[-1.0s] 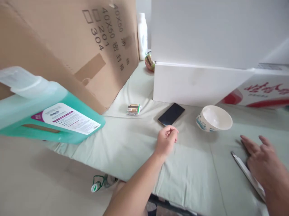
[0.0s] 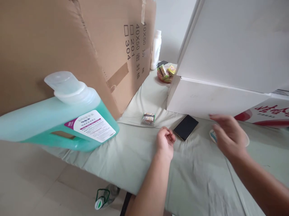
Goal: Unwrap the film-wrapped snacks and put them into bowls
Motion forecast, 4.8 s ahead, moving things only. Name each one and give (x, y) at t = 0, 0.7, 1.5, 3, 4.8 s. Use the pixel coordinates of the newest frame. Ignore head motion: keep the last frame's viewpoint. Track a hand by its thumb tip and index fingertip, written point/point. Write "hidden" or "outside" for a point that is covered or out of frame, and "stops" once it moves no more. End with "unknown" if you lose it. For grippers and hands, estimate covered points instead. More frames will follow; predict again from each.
pink scalloped plastic bowl: (165, 75) (164, 76) (151, 89) (193, 154) hidden
film-wrapped light green snack pack: (163, 71) (160, 71) (145, 86) (203, 153) (175, 131)
film-wrapped pink and yellow snack pack: hidden hidden hidden (183, 143) (189, 135)
film-wrapped orange and yellow snack pack: (171, 70) (170, 72) (154, 79) (181, 124) (161, 112)
left hand: (170, 133)/(166, 133) (160, 129)/(158, 130) (159, 130)/(156, 131) (163, 126)/(169, 126) (169, 126)/(168, 121)
right hand: (212, 125)/(212, 120) (153, 76)/(155, 77) (148, 98)/(149, 96) (240, 188)/(244, 185) unknown

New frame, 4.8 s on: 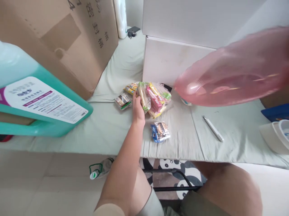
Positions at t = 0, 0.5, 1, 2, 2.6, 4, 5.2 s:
pink scalloped plastic bowl: hidden (249, 113) (230, 106) stops
bundle of green-edged brown biscuit packets: (123, 101) (123, 101) (123, 101) hidden (190, 110) (181, 109) (174, 106)
clear cling film sheet: (123, 101) (123, 101) (123, 101) hidden (190, 110) (181, 109) (174, 106)
white utility knife: (213, 128) (213, 128) (213, 128) (213, 128) (213, 128) (201, 113) (201, 116)
film-wrapped light green snack pack: (144, 96) (153, 96) (149, 99) (142, 113) stops
film-wrapped pink and yellow snack pack: (155, 96) (164, 95) (160, 99) (153, 96) stops
film-wrapped yellow-edged snack pack: (157, 110) (173, 107) (171, 107) stops
left hand: (140, 95)/(140, 91) (143, 95)/(139, 88) (140, 101)/(136, 95) unknown

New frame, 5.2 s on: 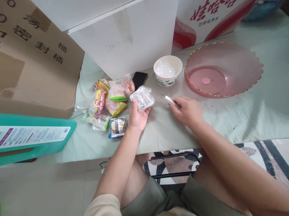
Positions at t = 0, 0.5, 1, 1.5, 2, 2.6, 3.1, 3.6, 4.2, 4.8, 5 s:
bundle of green-edged brown biscuit packets: (142, 98) (154, 109) (153, 108) (153, 109) (152, 112) (148, 108) (157, 112) (159, 113) (168, 105) (170, 110) (168, 109)
clear cling film sheet: (142, 98) (154, 109) (153, 108) (159, 104) (153, 105) (149, 112) (163, 111) (162, 126) (165, 118) (165, 115) (161, 116)
white utility knife: (172, 101) (191, 102) stops
left hand: (135, 98)/(141, 95) (151, 108)/(153, 96) (146, 105)/(155, 102) (142, 103)/(149, 100) (150, 107)/(149, 99) (141, 97)/(150, 100) (157, 107)/(153, 99) (150, 106)/(159, 99) (156, 103)/(154, 107) (152, 95)/(151, 101) (159, 104)/(156, 99)
right hand: (170, 104)/(169, 106) (163, 112)/(159, 105) (165, 108)/(161, 109) (176, 97)/(176, 99) (161, 111)/(158, 111) (160, 127)/(163, 131) (167, 107)/(169, 112) (157, 118)/(154, 104) (160, 110)/(166, 96) (171, 103)/(166, 101) (161, 112)/(165, 101)

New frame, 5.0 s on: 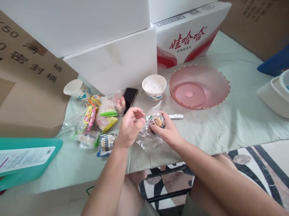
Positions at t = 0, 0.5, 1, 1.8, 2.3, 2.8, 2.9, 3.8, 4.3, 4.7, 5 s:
pink scalloped plastic bowl: (199, 87) (199, 87) (199, 87) (199, 87) (199, 87) (199, 87) (199, 87) (199, 87) (197, 86) (178, 83) (180, 84)
bundle of green-edged brown biscuit packets: (157, 122) (156, 125) (160, 126) (159, 119) (159, 117) (156, 120) (155, 122) (195, 90) (176, 91) stops
clear cling film sheet: (150, 131) (141, 134) (141, 135) (133, 138) (126, 120) (108, 117) (106, 117) (139, 124) (139, 126) (138, 131) (140, 136)
white paper bowl with blue print: (154, 87) (154, 87) (154, 87) (154, 87) (154, 87) (154, 87) (154, 87) (154, 87) (154, 87) (141, 91) (143, 92)
left hand: (146, 119)/(144, 114) (125, 110)/(125, 115) (127, 111)/(127, 119) (112, 111)/(123, 121) (111, 107)/(124, 112) (89, 106)/(108, 102) (85, 106)/(105, 100) (125, 110)/(130, 118) (126, 113)/(129, 121) (125, 115)/(128, 122) (132, 119)/(134, 121)
right hand: (150, 126)/(154, 115) (153, 124)/(155, 118) (157, 126)/(156, 120) (160, 115)/(155, 116) (163, 113)/(155, 114) (163, 114)/(156, 116) (163, 114)/(156, 117) (195, 90)/(203, 75) (209, 103)/(218, 94) (201, 92)/(205, 83) (164, 124)/(166, 109)

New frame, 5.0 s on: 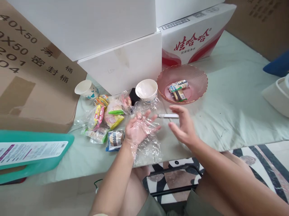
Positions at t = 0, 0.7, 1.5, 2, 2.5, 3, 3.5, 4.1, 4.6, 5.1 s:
clear cling film sheet: (145, 132) (159, 135) (164, 128) (158, 129) (160, 129) (164, 132) (162, 131) (164, 133) (168, 133) (169, 133)
left hand: (138, 116)/(140, 119) (138, 114)/(137, 120) (133, 115)/(131, 117) (125, 110)/(127, 113) (129, 112)/(130, 114) (140, 124)/(137, 118) (133, 116)/(133, 120) (137, 125)/(136, 120) (139, 123)/(136, 115) (164, 134)/(162, 121)
right hand: (168, 122)/(170, 108) (181, 109)/(179, 119) (195, 106)/(189, 112) (183, 116)/(179, 119) (183, 120)/(177, 118) (185, 113)/(187, 117) (188, 115)/(188, 117) (188, 124)/(187, 113) (195, 117)/(191, 109) (177, 126)/(172, 115)

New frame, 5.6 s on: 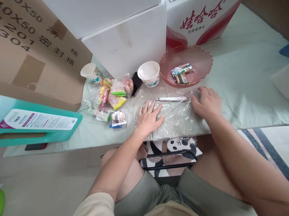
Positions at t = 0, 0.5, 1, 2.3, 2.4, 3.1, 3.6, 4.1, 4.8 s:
clear cling film sheet: (167, 115) (168, 115) (168, 115) (168, 115) (168, 115) (168, 115) (165, 117) (170, 118) (166, 122)
right hand: (192, 97)/(196, 88) (195, 97)/(197, 88) (188, 104)/(186, 96) (188, 103)/(185, 98) (188, 103)/(185, 98) (190, 104)/(185, 97) (199, 137)/(185, 128) (204, 146)/(201, 148) (206, 148)/(203, 150)

